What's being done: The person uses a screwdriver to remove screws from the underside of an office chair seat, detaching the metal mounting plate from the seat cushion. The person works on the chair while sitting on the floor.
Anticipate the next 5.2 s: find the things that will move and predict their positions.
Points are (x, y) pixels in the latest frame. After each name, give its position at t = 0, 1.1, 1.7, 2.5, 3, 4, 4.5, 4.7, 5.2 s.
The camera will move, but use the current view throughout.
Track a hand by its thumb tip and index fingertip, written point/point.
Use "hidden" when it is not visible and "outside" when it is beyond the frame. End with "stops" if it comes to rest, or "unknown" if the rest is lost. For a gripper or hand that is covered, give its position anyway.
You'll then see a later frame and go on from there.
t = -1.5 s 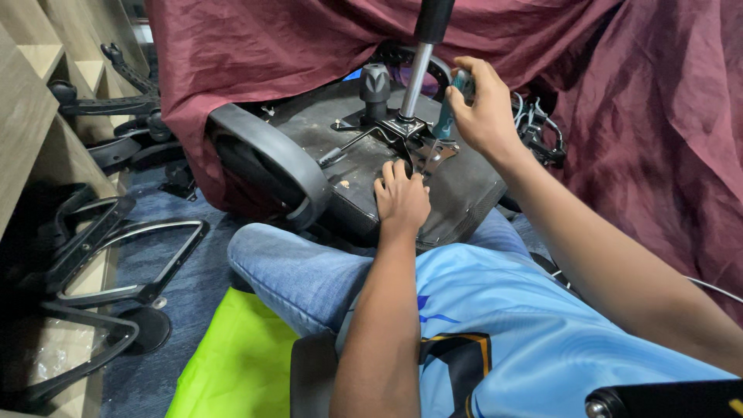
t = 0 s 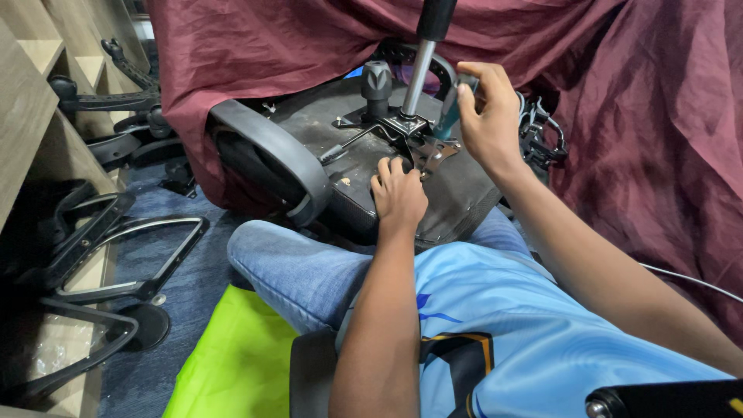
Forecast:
teal-handled screwdriver: (448, 121) (450, 122) (451, 125) (450, 115) (444, 115) (455, 114) (454, 106) (457, 107) (462, 117)
left hand: (416, 185)/(416, 180) (418, 186)/(418, 179) (417, 187)/(417, 181) (461, 138)/(439, 100) (451, 116)/(439, 87) (452, 121)/(451, 92) (456, 118)/(448, 93) (456, 117)/(453, 90) (471, 125)/(458, 91)
right hand: (460, 86)/(462, 68) (464, 90)/(467, 73) (464, 102)/(473, 58) (463, 97)/(463, 68) (451, 109)/(452, 74) (454, 100)/(475, 74) (461, 97)/(476, 62) (463, 106)/(479, 68) (462, 98)/(475, 71)

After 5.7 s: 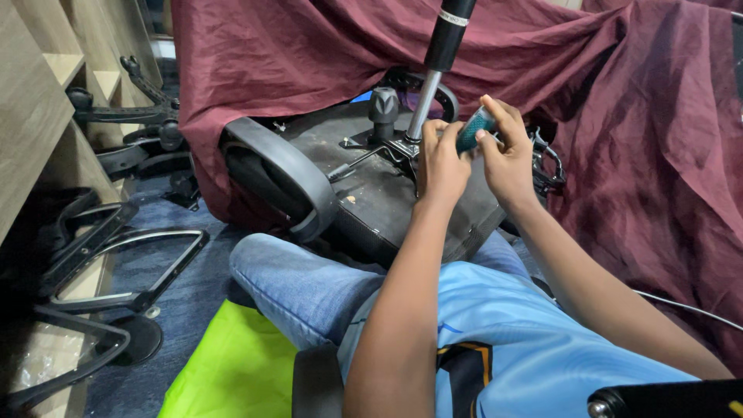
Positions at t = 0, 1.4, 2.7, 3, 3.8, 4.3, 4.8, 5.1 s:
left hand: (473, 151)/(461, 124) (471, 148)/(465, 115) (469, 147)/(460, 124) (461, 143)/(447, 125) (463, 151)/(454, 127) (457, 143)/(445, 134) (465, 150)/(458, 131) (465, 159)/(457, 134)
right hand: (478, 135)/(483, 101) (476, 141)/(484, 106) (465, 123)/(477, 97) (455, 131)/(462, 109) (462, 128)/(469, 115) (452, 138)/(453, 112) (459, 138)/(469, 124) (467, 138)/(475, 117)

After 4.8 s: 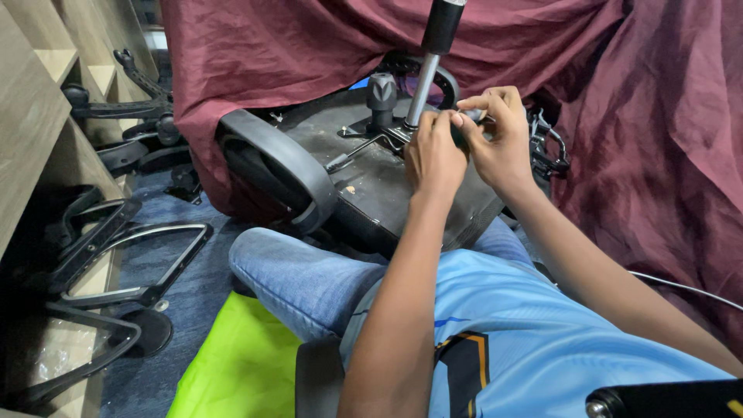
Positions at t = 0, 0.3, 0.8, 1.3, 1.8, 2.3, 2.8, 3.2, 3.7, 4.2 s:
teal-handled screwdriver: (457, 137) (455, 133) (455, 136) (442, 129) (452, 134) (455, 139) (450, 138) (450, 136) (443, 135) (437, 137)
left hand: (463, 133)/(456, 114) (463, 143)/(454, 117) (461, 136)/(447, 115) (445, 130)/(431, 108) (459, 151)/(446, 126) (437, 198)/(426, 163) (442, 203)/(422, 165) (440, 199)/(421, 164) (435, 194)/(417, 163) (437, 188)/(428, 166)
right hand: (456, 121)/(466, 105) (464, 121)/(472, 98) (455, 127)/(457, 104) (448, 137)/(449, 98) (463, 111)/(469, 85) (465, 103)/(467, 83) (460, 97)/(454, 91) (443, 97)/(470, 87) (440, 115)/(441, 105) (428, 113)/(434, 90)

